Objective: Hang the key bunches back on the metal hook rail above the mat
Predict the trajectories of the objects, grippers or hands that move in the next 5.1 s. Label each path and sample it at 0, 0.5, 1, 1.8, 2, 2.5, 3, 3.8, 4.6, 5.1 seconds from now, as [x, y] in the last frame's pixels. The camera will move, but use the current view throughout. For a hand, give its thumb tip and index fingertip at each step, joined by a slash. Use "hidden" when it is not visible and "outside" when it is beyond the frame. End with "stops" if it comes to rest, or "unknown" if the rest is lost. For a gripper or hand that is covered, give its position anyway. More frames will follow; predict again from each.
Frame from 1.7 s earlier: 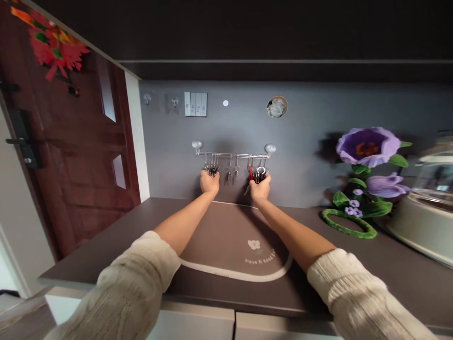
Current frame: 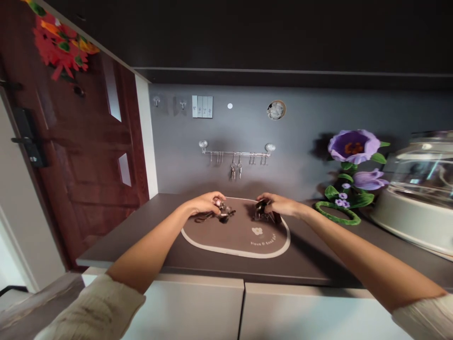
key ring with pink loop strap: [219, 204] [208, 211] [208, 211] [208, 211] [208, 211] [208, 211] [208, 211] [208, 211] [213, 210] [212, 210]
small silver key on a ring: [233, 171] [233, 170] [237, 168] [234, 219] [234, 219] hidden hidden hidden hidden hidden
key bunch with red tag and dark strap: [265, 209] [255, 221] stops
left hand: [221, 213]/[226, 201] [224, 208]/[224, 202] [223, 220]/[225, 213] [215, 201]/[216, 198] [216, 199]/[216, 194] [207, 183]/[202, 202] [201, 188]/[196, 212] [209, 186]/[205, 190] [216, 206]/[222, 205] [215, 199]/[219, 199]
right hand: [266, 211]/[256, 201] [231, 174]/[241, 170] [239, 164]/[238, 164] [230, 199]/[230, 198] [235, 198]/[234, 200] [245, 183]/[246, 208] [256, 193]/[254, 218] [233, 187]/[232, 190] [227, 199]/[224, 200] [224, 200]/[222, 201]

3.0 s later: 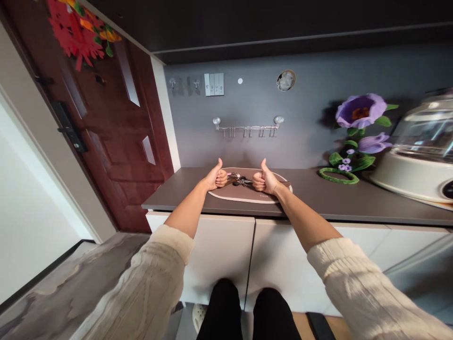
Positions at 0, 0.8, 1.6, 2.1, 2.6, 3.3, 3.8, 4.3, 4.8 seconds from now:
left hand: [220, 158]/[218, 176] [225, 157]/[223, 161] [232, 174]/[237, 173] [231, 169]/[234, 169] [228, 162]/[230, 161] [229, 160]/[231, 157] [231, 162]/[234, 163] [234, 161]/[235, 163] [231, 159]/[232, 163]
right hand: [266, 159]/[264, 179] [246, 155]/[246, 158] [241, 168]/[238, 170] [238, 169]/[236, 170] [233, 168]/[233, 167] [237, 161]/[235, 163] [241, 157]/[239, 159] [238, 158]/[236, 160] [235, 159]/[236, 160]

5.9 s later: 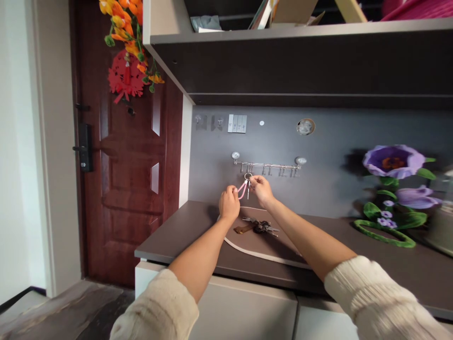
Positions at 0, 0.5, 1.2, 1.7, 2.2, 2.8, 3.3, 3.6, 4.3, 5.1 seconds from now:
key ring with pink loop strap: [244, 186] [235, 180] [237, 184] stops
key bunch with brown fob: [243, 228] [243, 228] [243, 228] [243, 228] hidden hidden [251, 219] [250, 213] [250, 211] [256, 213]
left hand: [235, 190]/[237, 189] [229, 189]/[230, 188] [230, 189]/[232, 190] [244, 200]/[245, 201] [256, 220]/[255, 221] [255, 225]/[253, 228] [249, 212]/[249, 214] [245, 206]/[247, 210] [246, 203]/[249, 206] [253, 205]/[255, 208]
right hand: [250, 177]/[251, 179] [242, 173]/[242, 172] [244, 176]/[243, 177] [253, 183]/[252, 182] [266, 211]/[264, 209] [264, 215]/[260, 213] [266, 214]/[260, 211] [266, 211]/[261, 208] [264, 210]/[260, 207] [260, 210]/[258, 211]

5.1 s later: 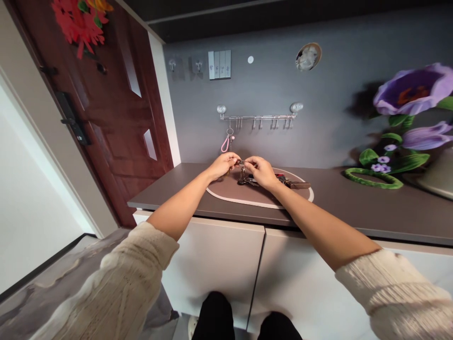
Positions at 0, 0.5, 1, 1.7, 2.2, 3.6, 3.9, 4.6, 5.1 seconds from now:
key bunch with brown fob: [240, 165] [240, 167] [243, 166] [241, 165] [239, 166] [239, 161] [239, 160] [240, 164] [237, 141]
left hand: [238, 159]/[240, 161] [237, 159]/[240, 160] [239, 158]/[240, 159] [238, 158]/[238, 159] [236, 157]/[239, 159] [233, 155]/[239, 156] [230, 153]/[235, 156] [237, 153]/[240, 155] [223, 146]/[227, 146]
right hand: [245, 163]/[244, 165] [243, 162]/[245, 164] [247, 159]/[247, 161] [244, 163]/[246, 162] [246, 160]/[243, 157] [252, 159]/[248, 155] [247, 163]/[247, 160] [243, 157]/[243, 160] [242, 135]/[241, 136]

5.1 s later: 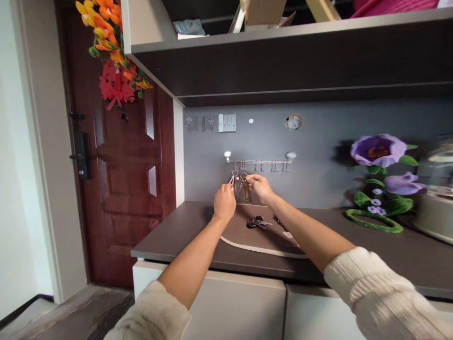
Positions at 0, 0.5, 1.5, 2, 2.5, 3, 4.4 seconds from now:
small silver key on a ring: hidden hidden hidden hidden hidden [260, 221] [260, 203]
left hand: [231, 189]/[233, 188] [229, 189]/[231, 188] [233, 193]/[234, 191] [244, 203]/[244, 204] [252, 215]/[249, 217] [250, 213]/[248, 215] [249, 208]/[247, 211]
right hand: [247, 178]/[246, 179] [240, 174]/[240, 171] [242, 178]/[243, 177] [254, 192]/[252, 188] [262, 214]/[258, 211] [260, 221]/[258, 223] [263, 199]/[263, 201]

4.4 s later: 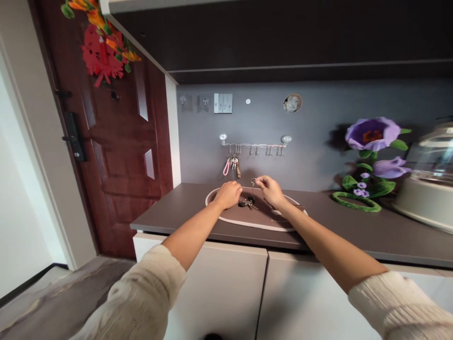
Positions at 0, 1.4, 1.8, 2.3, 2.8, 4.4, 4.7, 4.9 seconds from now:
small silver key on a ring: [253, 184] [239, 157] [238, 156] [238, 156] [237, 156] [239, 159] stops
left hand: [241, 188]/[240, 192] [234, 183]/[234, 187] [234, 183]/[234, 186] [233, 182]/[233, 186] [233, 182]/[234, 186] [233, 182]/[233, 186] [233, 183]/[234, 187] [235, 187]/[235, 190]
right hand: [256, 181]/[256, 183] [241, 155]/[239, 155] [241, 155]/[239, 154] [239, 154]/[237, 153] [238, 154]/[237, 153] [241, 158]/[238, 157] [243, 163]/[241, 162] [247, 171]/[246, 171]

